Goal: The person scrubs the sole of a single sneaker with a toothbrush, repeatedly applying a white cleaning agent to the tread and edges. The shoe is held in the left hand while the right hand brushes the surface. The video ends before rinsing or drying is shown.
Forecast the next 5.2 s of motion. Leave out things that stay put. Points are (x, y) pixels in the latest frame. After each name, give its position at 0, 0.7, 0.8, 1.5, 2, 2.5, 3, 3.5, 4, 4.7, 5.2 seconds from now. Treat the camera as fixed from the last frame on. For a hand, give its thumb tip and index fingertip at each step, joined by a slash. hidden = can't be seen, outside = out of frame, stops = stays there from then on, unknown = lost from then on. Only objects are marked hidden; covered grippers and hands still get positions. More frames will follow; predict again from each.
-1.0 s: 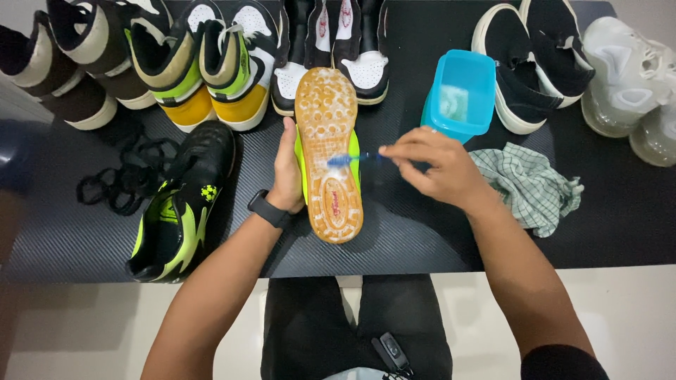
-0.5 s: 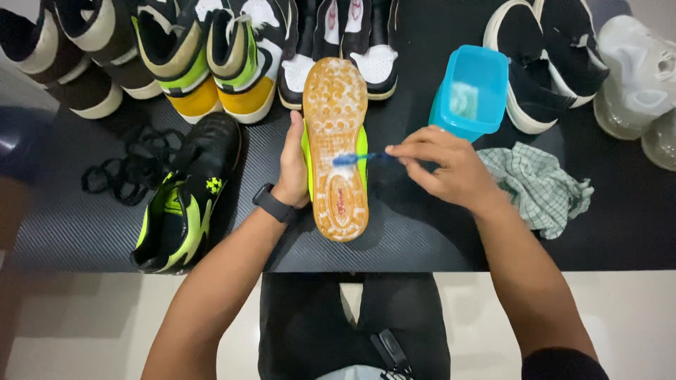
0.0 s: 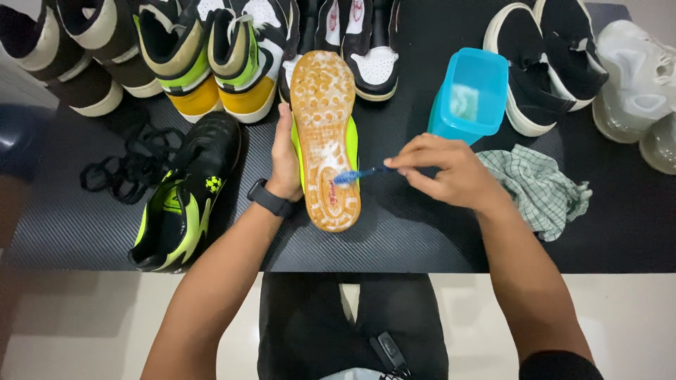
neon green sneaker with gum sole: (326, 140) (325, 141) (325, 141) (326, 141) (329, 134) (325, 129) (340, 137) stops
blue toothbrush: (369, 172) (373, 184) (376, 196) (373, 196) (369, 191) (367, 187) (366, 150) (366, 148) (362, 160) (359, 161) (356, 185)
left hand: (282, 106)/(329, 97) (282, 107)/(326, 99) (280, 105)/(325, 97) (282, 107)/(327, 98) (285, 111)/(328, 102) (281, 108)/(320, 97) (306, 122)/(323, 104) (309, 125)/(330, 108) (304, 120)/(330, 104) (298, 116)/(332, 114) (301, 112)/(336, 111)
right hand: (401, 167)/(388, 165) (404, 179)/(393, 173) (402, 188)/(392, 184) (401, 190)/(390, 185) (397, 183)/(388, 178) (397, 181)/(386, 175) (401, 157)/(389, 148) (404, 154)/(388, 149) (403, 162)/(384, 157) (400, 167)/(381, 160) (394, 179)/(378, 176)

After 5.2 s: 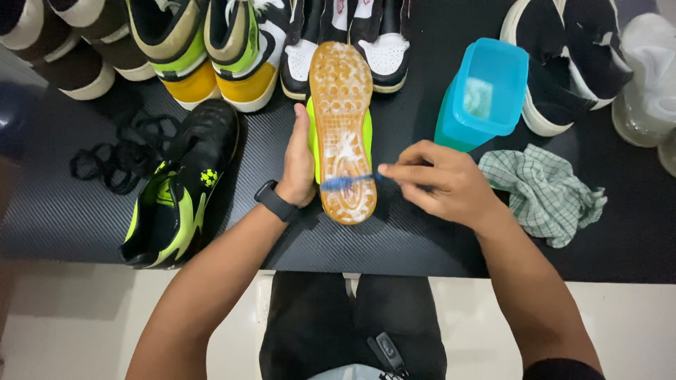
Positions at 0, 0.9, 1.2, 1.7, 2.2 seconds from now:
blue toothbrush: (359, 179) (369, 156) (370, 155) (368, 152) (368, 136)
right hand: (400, 174)/(383, 171) (408, 162)/(397, 155) (408, 158)/(395, 151) (408, 156)/(391, 149) (412, 147)/(392, 138)

